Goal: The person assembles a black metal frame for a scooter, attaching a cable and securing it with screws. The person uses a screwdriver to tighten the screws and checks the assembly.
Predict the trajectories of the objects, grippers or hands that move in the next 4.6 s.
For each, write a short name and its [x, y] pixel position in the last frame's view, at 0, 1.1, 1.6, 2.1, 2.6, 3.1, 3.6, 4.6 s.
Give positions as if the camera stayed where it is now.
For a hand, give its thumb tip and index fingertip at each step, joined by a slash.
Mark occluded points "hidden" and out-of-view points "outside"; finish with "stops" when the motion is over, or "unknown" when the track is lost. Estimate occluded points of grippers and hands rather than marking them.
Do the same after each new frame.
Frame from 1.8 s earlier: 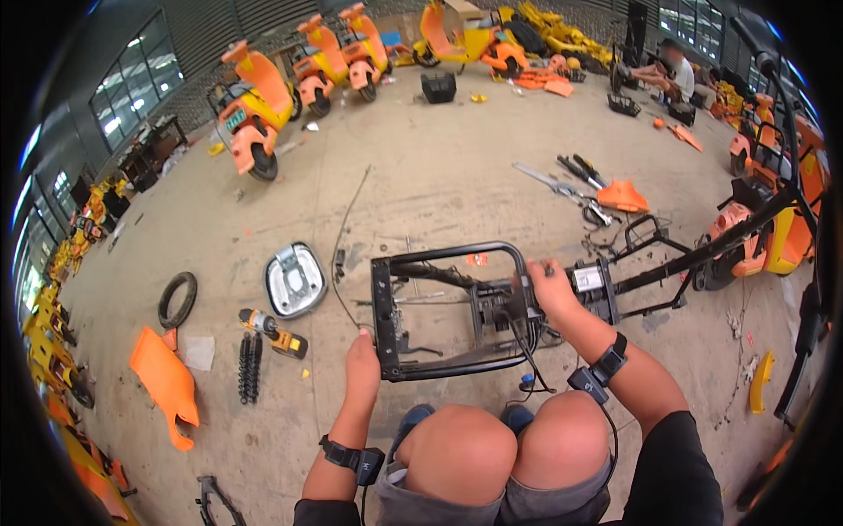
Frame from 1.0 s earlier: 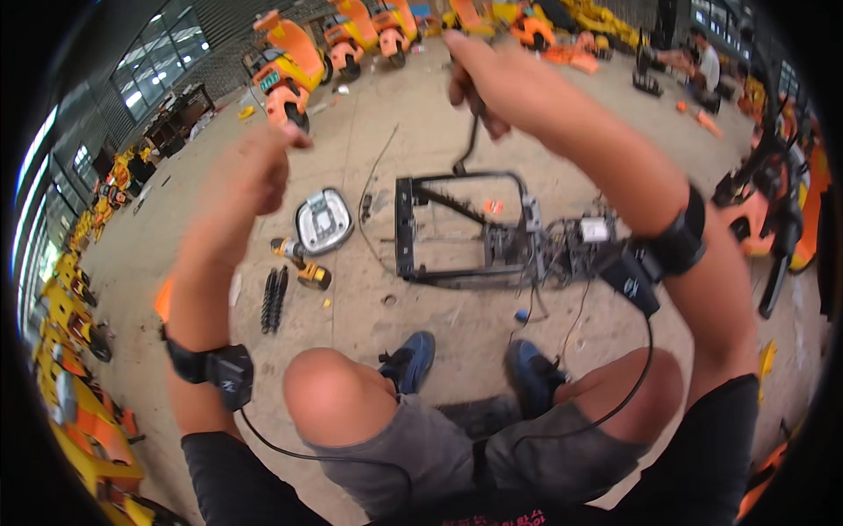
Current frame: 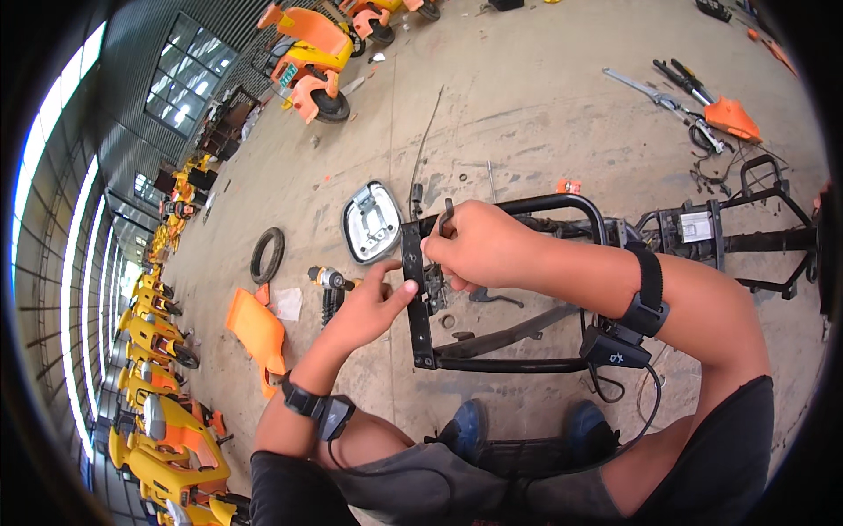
black metal scooter frame: [599, 243] [603, 235] [607, 246] [608, 258] [612, 256] [613, 251] [622, 274] [609, 258]
dark metal wrench: [443, 234] [427, 232] [426, 272] [443, 310] [461, 283] [465, 251] [485, 279] [490, 214]
left hand: [413, 285]/[399, 276] [443, 286]/[434, 289] [449, 302]/[443, 294] [447, 331]/[449, 307] [438, 320]/[419, 323] [437, 337]/[421, 326] [440, 359]/[431, 344] [441, 281]/[430, 307]
right hand: [434, 247]/[451, 269] [418, 228]/[438, 238] [420, 280]/[430, 270] [459, 334]/[456, 323] [443, 283]/[455, 281] [448, 250]/[459, 265] [470, 290]/[488, 292] [475, 225]/[490, 231]

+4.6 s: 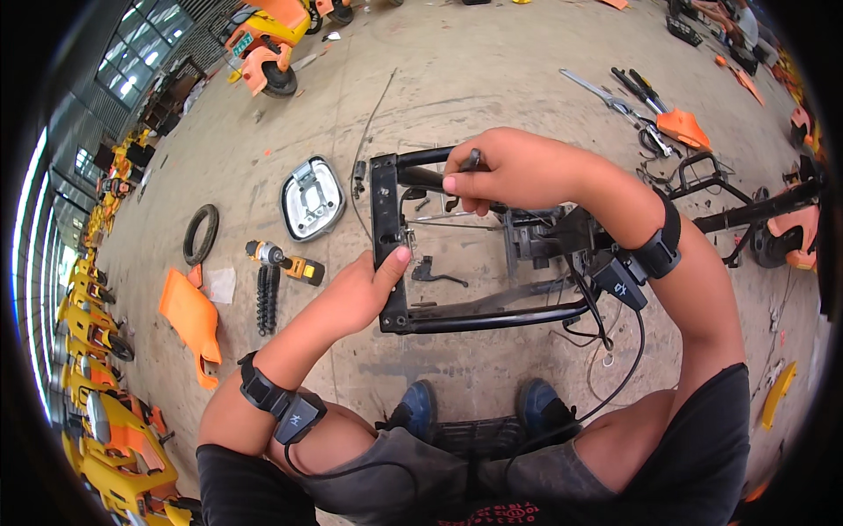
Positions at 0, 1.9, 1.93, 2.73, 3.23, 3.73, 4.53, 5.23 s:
black metal scooter frame: [566, 234] [565, 233] [565, 233] [572, 234] [566, 238] [565, 235] [570, 252] [571, 246]
dark metal wrench: [464, 176] [406, 232] [406, 232] [377, 210] [362, 247] [374, 232] [407, 300] [415, 270]
left hand: [405, 245]/[386, 278] [389, 279]/[362, 280] [389, 279]/[364, 280] [391, 278]/[367, 277] [389, 283]/[373, 269] [385, 279]/[364, 276] [385, 281]/[365, 281] [389, 278]/[369, 281]
right hand: [450, 185]/[461, 195] [398, 239]/[404, 241] [398, 241]/[403, 244] [370, 215]/[384, 211] [367, 261]/[377, 241] [372, 245]/[382, 233] [433, 330]/[425, 324] [425, 289]/[420, 275]

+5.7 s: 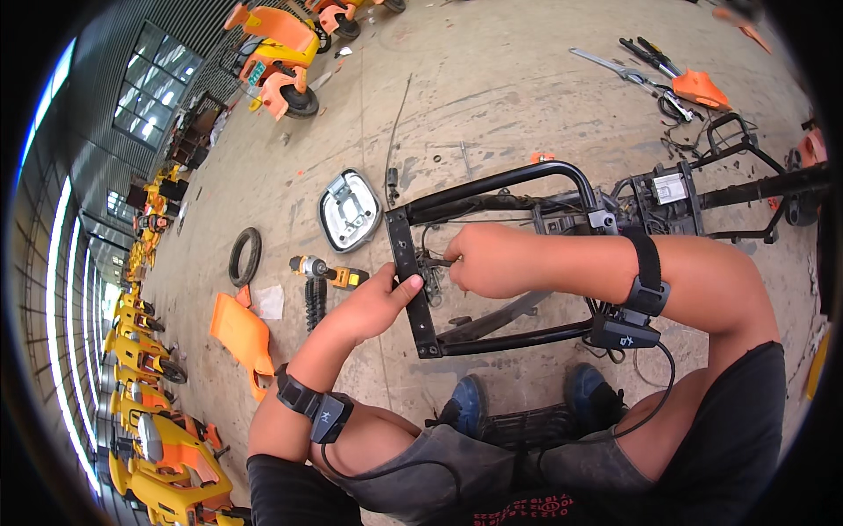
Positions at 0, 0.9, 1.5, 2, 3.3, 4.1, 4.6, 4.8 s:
dark metal wrench: [445, 263] [438, 286] [433, 301] [452, 262] [421, 220] [420, 234] stops
left hand: [423, 277]/[408, 279] [421, 279]/[415, 271] [421, 277]/[408, 280] [424, 276]/[410, 280] [421, 278]/[408, 282] [420, 278]/[405, 285] [429, 267]/[391, 249] [424, 269]/[383, 235]
right hand: [460, 273]/[460, 275] [421, 309]/[425, 292] [453, 333]/[443, 277] [471, 276]/[468, 262] [408, 196]/[429, 214] [408, 197]/[408, 215] stops

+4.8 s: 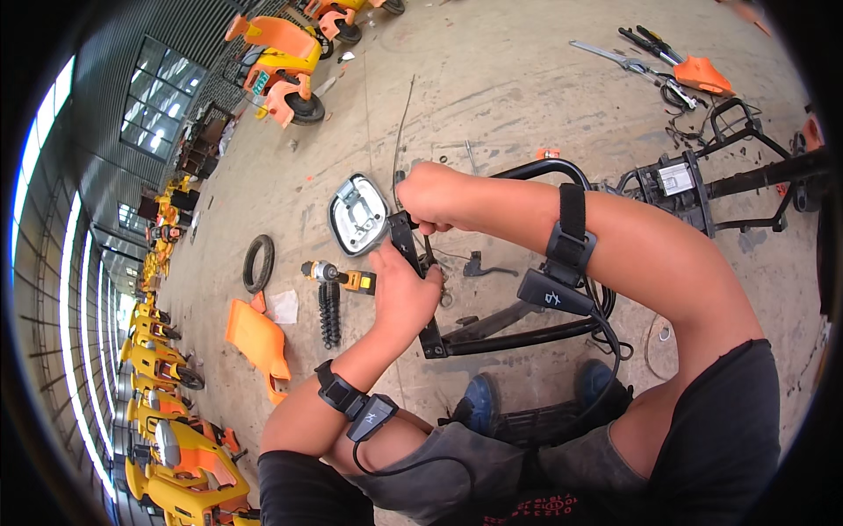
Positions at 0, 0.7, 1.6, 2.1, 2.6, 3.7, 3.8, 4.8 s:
black metal scooter frame: [599, 224] [599, 221] [598, 212] [601, 228] [601, 229] [605, 232] [597, 228] [574, 236]
dark metal wrench: [424, 237] [420, 216] [403, 238] [447, 298] [457, 305] [499, 288] stops
left hand: [431, 270]/[389, 238] [429, 269]/[389, 237] [435, 267]/[399, 230] [443, 308]/[425, 283] [443, 307]/[427, 283] [443, 305]/[423, 285] [446, 307]/[421, 285] [443, 270]/[418, 258]
right hand: [409, 197]/[412, 215] [413, 179]/[423, 179] [408, 251]/[418, 232] [465, 336]/[460, 323] [479, 352]/[479, 338] [473, 331]/[481, 324] [522, 424]/[532, 412] [474, 323]/[495, 315]

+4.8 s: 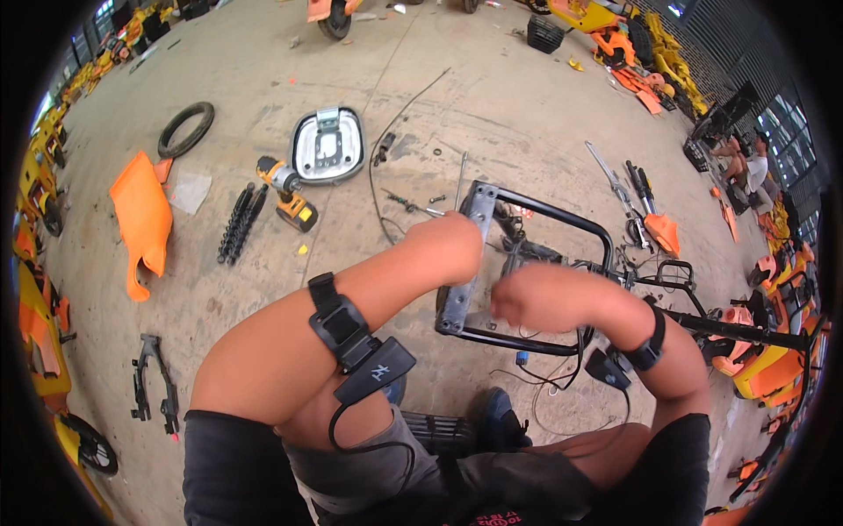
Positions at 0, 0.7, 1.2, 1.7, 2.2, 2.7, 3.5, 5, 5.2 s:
left hand: [475, 255]/[446, 229] [457, 248]/[432, 253] [455, 248]/[432, 256] [455, 251]/[437, 259] stops
right hand: [499, 315]/[507, 316] [457, 238]/[461, 254] [463, 246]/[465, 254] [459, 254]/[467, 246] [466, 248]/[470, 258] [465, 250]/[471, 248] [463, 253]/[472, 251] [465, 252]/[472, 245] [466, 252]/[468, 254]

